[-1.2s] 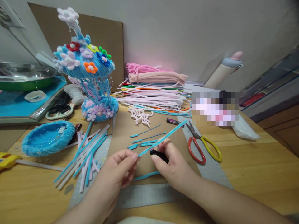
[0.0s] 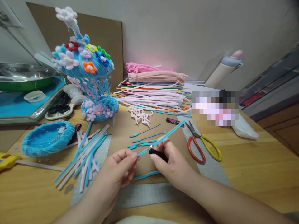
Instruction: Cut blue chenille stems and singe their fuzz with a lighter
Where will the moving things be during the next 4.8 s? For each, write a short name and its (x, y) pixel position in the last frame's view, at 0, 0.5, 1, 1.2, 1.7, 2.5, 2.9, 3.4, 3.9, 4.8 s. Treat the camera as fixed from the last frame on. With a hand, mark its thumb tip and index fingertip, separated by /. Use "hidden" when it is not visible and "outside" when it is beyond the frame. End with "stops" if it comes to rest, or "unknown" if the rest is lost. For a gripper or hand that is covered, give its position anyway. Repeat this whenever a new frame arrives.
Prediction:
black lighter: (159, 154) (154, 190) (161, 175) (161, 176) (165, 162) (157, 152) (160, 154) (159, 154) (159, 155) (160, 180)
blue chenille stem: (161, 139) (152, 152) (148, 151) stops
blue chenille stem: (153, 173) (153, 173) (151, 174) (150, 177) (155, 157) (162, 137) (164, 138) (164, 137) (164, 144) (159, 139)
left hand: (139, 153)/(135, 165) (133, 156)/(132, 162) (127, 156)/(125, 161) (125, 155)/(123, 159) (135, 162)/(135, 165) (137, 151)/(134, 154) (140, 152)/(135, 157) (140, 152)/(136, 159) (138, 150)/(136, 162) (135, 149)/(132, 157)
right hand: (151, 156)/(157, 153) (149, 209)/(153, 189) (165, 175)/(158, 175) (165, 175)/(158, 176) (165, 162)/(159, 160) (152, 153)/(152, 160) (152, 154)/(158, 150) (152, 154)/(158, 151) (152, 155)/(157, 151) (154, 193)/(154, 179)

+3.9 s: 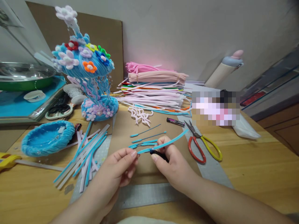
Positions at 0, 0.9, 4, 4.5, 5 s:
black lighter: (159, 155) (161, 180) (195, 120) (191, 121) (181, 123)
blue chenille stem: (164, 144) (159, 139) (152, 157) stops
left hand: (139, 150)/(137, 162) (135, 149)/(133, 157) unknown
right hand: (152, 155)/(158, 151) (154, 194)/(154, 179) (184, 115)/(190, 120) (181, 116)/(185, 121) (172, 120)/(176, 124)

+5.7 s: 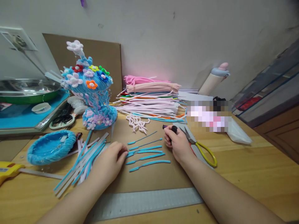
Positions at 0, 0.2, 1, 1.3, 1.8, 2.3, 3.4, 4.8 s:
black lighter: (173, 130) (172, 131) (164, 148) (156, 153) (157, 158) stops
blue chenille stem: (145, 149) (145, 149) (131, 124) (139, 129) (153, 137) (154, 140) (156, 142) (161, 148)
left hand: (126, 152)/(128, 154) (127, 154)/(128, 154) (123, 146)/(120, 143) (130, 152)/(128, 153) (140, 157)/(135, 160) (138, 160)/(134, 162) (143, 163)/(138, 165) (142, 166)/(138, 166)
right hand: (164, 129)/(169, 132) (163, 129)/(168, 134) (166, 133)/(159, 151) (158, 138)/(152, 158) (153, 147)/(160, 168) (152, 149)/(158, 169) (153, 150)/(158, 166) (152, 148)/(157, 167)

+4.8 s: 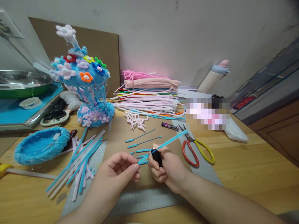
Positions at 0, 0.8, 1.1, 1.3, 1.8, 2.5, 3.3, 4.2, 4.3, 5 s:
black lighter: (157, 157) (156, 161) (156, 161) (156, 160) (169, 143) (181, 126) (175, 127) (174, 127) (174, 127) (183, 121)
blue chenille stem: (161, 146) (161, 147) (161, 148) (160, 147) (148, 134) (143, 147) (144, 146) (144, 146) (144, 144) (140, 132)
left hand: (141, 165)/(137, 165) (137, 162)/(132, 162) (137, 163)/(132, 162) (136, 161)/(132, 162) (129, 149)/(126, 145) (126, 151)/(128, 151) (125, 157)/(126, 159) (128, 152)/(132, 152) (128, 152)/(131, 152) (123, 144)/(121, 145)
right hand: (151, 146)/(157, 165) (150, 150)/(157, 170) (150, 149)/(157, 170) (150, 148)/(157, 169) (169, 132)/(167, 148) (184, 117)/(180, 123) (175, 119)/(173, 124) (166, 126)/(166, 129) (165, 127)/(165, 129) (183, 120)/(177, 125)

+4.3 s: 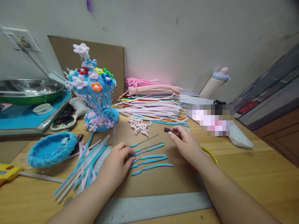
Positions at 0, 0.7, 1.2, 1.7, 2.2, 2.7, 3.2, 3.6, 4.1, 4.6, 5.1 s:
black lighter: (178, 133) (186, 127) (162, 150) (166, 146) (170, 146) (173, 144) (172, 145) (170, 146) (170, 147) (170, 146) (167, 148)
blue chenille stem: (149, 149) (145, 137) (145, 134) (150, 139) (153, 143) (155, 145) stops
left hand: (133, 157)/(135, 157) (129, 149)/(126, 149) (133, 157)/(130, 153) (135, 156)/(133, 161) (136, 159)/(135, 162) (138, 160)/(136, 162) stops
right hand: (169, 133)/(169, 134) (186, 126)/(181, 131) (155, 150)/(158, 155) (160, 145)/(165, 150) (162, 144)/(168, 151) (167, 143)/(168, 147) (166, 143)/(168, 148) (164, 146)/(167, 150) (164, 147)/(167, 152) (164, 146)/(166, 150) (161, 148)/(165, 153)

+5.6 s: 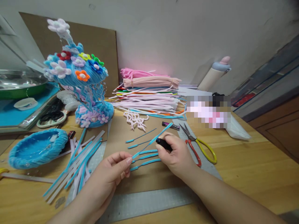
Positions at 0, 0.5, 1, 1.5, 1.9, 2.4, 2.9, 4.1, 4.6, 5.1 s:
black lighter: (164, 145) (163, 146) (161, 148) (159, 150) (161, 147) (158, 150) (160, 149) (172, 136) (173, 136) (163, 147)
blue chenille stem: (152, 141) (152, 140) (153, 141) (153, 141) (153, 141) (154, 141) (154, 141) (152, 140) (150, 137) (147, 134)
right hand: (157, 145)/(162, 150) (156, 146)/(160, 151) (154, 149)/(157, 153) (152, 152)/(154, 154) (155, 149)/(158, 153) (152, 152)/(153, 154) (153, 152)/(155, 153) (165, 137)/(168, 141) (166, 135)/(168, 140) (150, 151)/(156, 152)

